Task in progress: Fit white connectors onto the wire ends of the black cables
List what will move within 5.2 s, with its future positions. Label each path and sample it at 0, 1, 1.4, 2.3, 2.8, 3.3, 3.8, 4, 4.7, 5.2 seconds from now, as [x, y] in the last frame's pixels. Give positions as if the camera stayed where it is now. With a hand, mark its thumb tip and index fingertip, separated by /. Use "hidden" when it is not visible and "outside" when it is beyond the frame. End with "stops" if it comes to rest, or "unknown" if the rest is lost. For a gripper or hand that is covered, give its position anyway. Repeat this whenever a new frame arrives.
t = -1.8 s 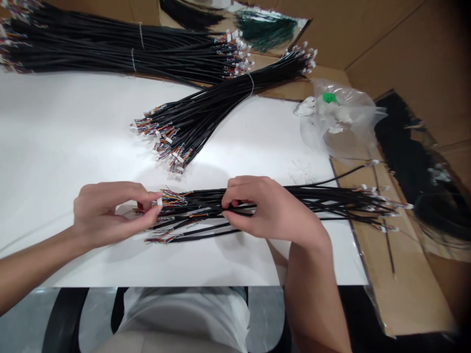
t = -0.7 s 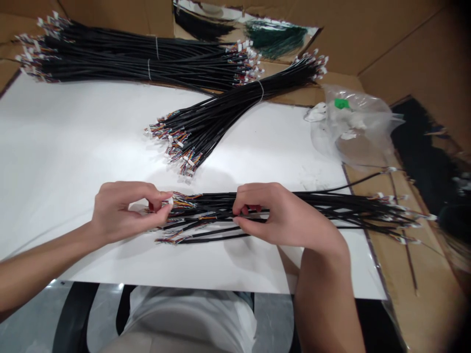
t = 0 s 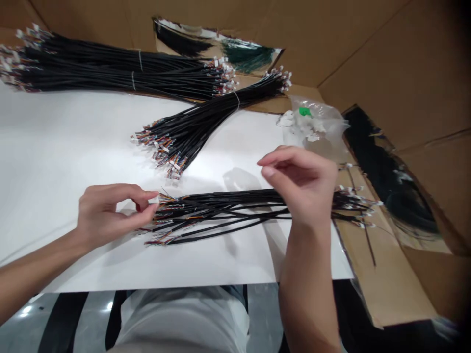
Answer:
small white connector: [155, 200] [161, 205] [162, 206] [163, 205] [163, 205] [162, 205] [162, 207] [162, 207] [164, 198] [166, 203]
black cable with coloured wire ends: [265, 200] [258, 191] [255, 189] [254, 188] stops
left hand: [154, 201]/[157, 199] [161, 207]/[165, 200] [162, 208]/[168, 198] [160, 205]/[165, 199] [160, 204]/[163, 200] [162, 206]/[160, 204] [161, 211]/[162, 202] [161, 212]/[163, 202] [159, 203]/[160, 203] [165, 201]/[161, 219]
right hand: [259, 168]/[256, 169] [171, 210]/[165, 216] [172, 212]/[165, 218] [174, 207]/[167, 213] [174, 207]/[167, 211] [181, 205]/[171, 201] [180, 202]/[173, 201] [182, 202]/[174, 199] [177, 196]/[174, 204] [176, 199]/[173, 209]

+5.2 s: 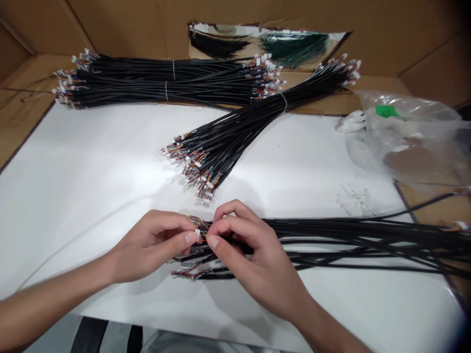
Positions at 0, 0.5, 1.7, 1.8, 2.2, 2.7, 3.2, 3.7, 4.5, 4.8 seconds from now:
black cable with coloured wire ends: [324, 230] [315, 232] [307, 229] [307, 229] [308, 229] [306, 229] [304, 228] [303, 228] [303, 228] [317, 229]
left hand: [198, 234]/[192, 255] [197, 231]/[194, 250] [196, 235]/[195, 253] [196, 235]/[192, 255] [198, 228]/[204, 242] [199, 232]/[197, 253] [200, 232]/[193, 255] [200, 234]/[186, 259] [201, 236]/[190, 260] [201, 234]/[191, 257]
right hand: [211, 234]/[208, 247] [209, 242]/[208, 251] [211, 236]/[209, 249] [211, 235]/[208, 249] [210, 237]/[207, 250] [208, 245]/[211, 257] [208, 248]/[213, 261] [208, 256]/[211, 266] [208, 252]/[209, 264] [208, 243]/[206, 251]

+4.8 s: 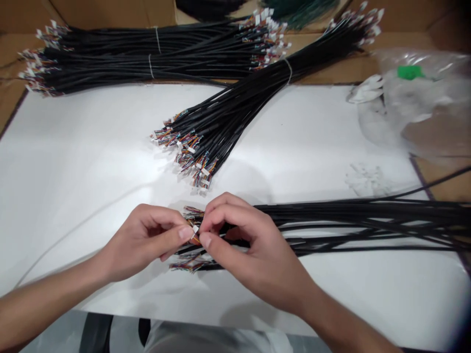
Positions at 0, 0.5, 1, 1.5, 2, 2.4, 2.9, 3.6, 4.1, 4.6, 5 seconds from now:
black cable with coloured wire ends: [327, 215] [328, 212] [326, 210] [319, 209] [314, 209] [313, 208] [309, 208] [311, 210] [303, 213] stops
left hand: [195, 226]/[187, 250] [195, 227]/[184, 254] [193, 226]/[186, 253] [192, 222]/[189, 246] [191, 223]/[190, 244] [189, 233]/[200, 234] [190, 236]/[203, 237] [190, 232]/[197, 242] [193, 224]/[190, 245] [191, 223]/[197, 238] [190, 221]/[194, 240]
right hand: [203, 235]/[201, 244] [201, 229]/[204, 240] [207, 227]/[206, 233] [208, 229]/[208, 239] [217, 218]/[205, 214] [220, 213]/[207, 214] [221, 212]/[206, 212] [207, 221]/[199, 228] [203, 229]/[202, 241] [204, 226]/[204, 238] [199, 228]/[203, 240]

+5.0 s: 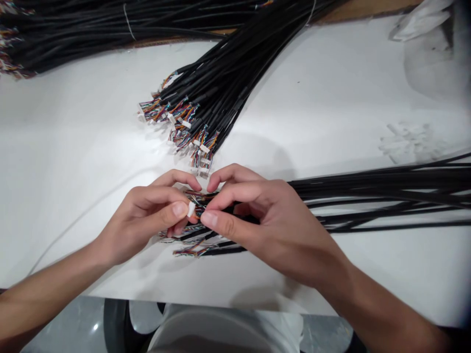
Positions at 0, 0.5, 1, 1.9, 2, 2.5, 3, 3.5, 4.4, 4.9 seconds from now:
small white connector: [191, 209] [195, 211] [196, 213] [197, 210] [198, 210] [200, 211] [191, 206] [191, 208] [197, 215] [200, 215]
black cable with coloured wire ends: [331, 188] [325, 189] [321, 190] [318, 191] [318, 190] [317, 189] [334, 181] [324, 182] [320, 188] [319, 187]
left hand: [187, 206]/[194, 226] [193, 208]/[189, 235] [192, 210]/[191, 233] [191, 213]/[197, 223] [192, 213]/[196, 223] [193, 214]/[200, 223] [189, 205]/[193, 221] [189, 207]/[194, 223] [192, 210]/[187, 238] [193, 213]/[193, 233]
right hand: [198, 214]/[203, 226] [198, 214]/[203, 231] [199, 214]/[204, 232] [200, 217]/[200, 229] [199, 216]/[201, 230] [202, 216]/[203, 230] [210, 210]/[210, 207] [204, 210]/[202, 220] [203, 223]/[205, 240] [200, 221]/[208, 236]

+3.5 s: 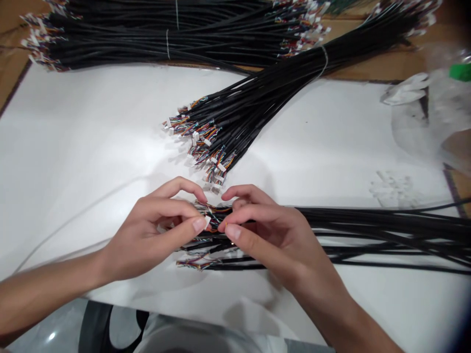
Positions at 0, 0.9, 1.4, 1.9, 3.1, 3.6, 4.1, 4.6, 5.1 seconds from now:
small white connector: [207, 222] [211, 229] [213, 229] [211, 234] [211, 230] [211, 229] [210, 228] [211, 228] [210, 223]
black cable with coloured wire ends: [339, 221] [330, 224] [328, 222] [332, 218] [326, 214] [327, 216] [331, 219] [329, 216] [326, 216]
left hand: [206, 221]/[208, 236] [206, 223]/[200, 250] [207, 227]/[205, 246] [204, 235]/[208, 246] [200, 230]/[208, 247] [203, 229]/[212, 245] [204, 227]/[210, 247] [205, 228]/[212, 247] [205, 221]/[208, 245]
right hand: [222, 227]/[219, 236] [216, 238]/[218, 255] [214, 235]/[221, 252] [211, 238]/[214, 253] [212, 231]/[215, 246] [212, 229]/[215, 247] [213, 229]/[216, 247] [215, 227]/[216, 245] [216, 232]/[209, 238]

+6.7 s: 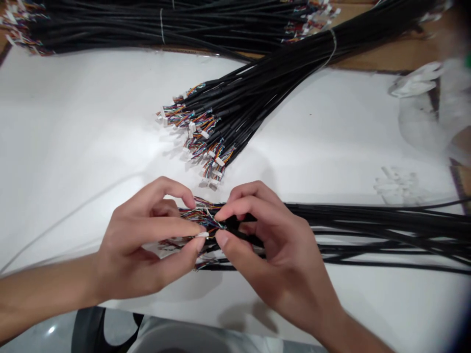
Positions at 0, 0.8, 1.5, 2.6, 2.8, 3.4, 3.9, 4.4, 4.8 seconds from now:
small white connector: [203, 234] [207, 232] [206, 219] [208, 215] [207, 212] [203, 213] [201, 210] [204, 223] [205, 215]
black cable with coloured wire ends: [339, 219] [346, 220] [381, 235] [356, 184] [341, 170] [359, 202] [374, 237] [373, 239] [371, 233]
left hand: [199, 237]/[209, 238] [198, 229]/[212, 233] [199, 220]/[213, 228] [197, 214]/[211, 219] [197, 212]/[209, 215] [193, 216]/[210, 216] [198, 212]/[209, 219] [194, 226]/[207, 231] [202, 218]/[207, 231]
right hand: [220, 229]/[214, 224] [227, 217]/[224, 218] [224, 214]/[222, 221] [226, 210]/[219, 210] [230, 208]/[223, 207] [226, 209]/[205, 202] [224, 210]/[200, 203] [211, 215]/[201, 212] [214, 214]/[211, 220]

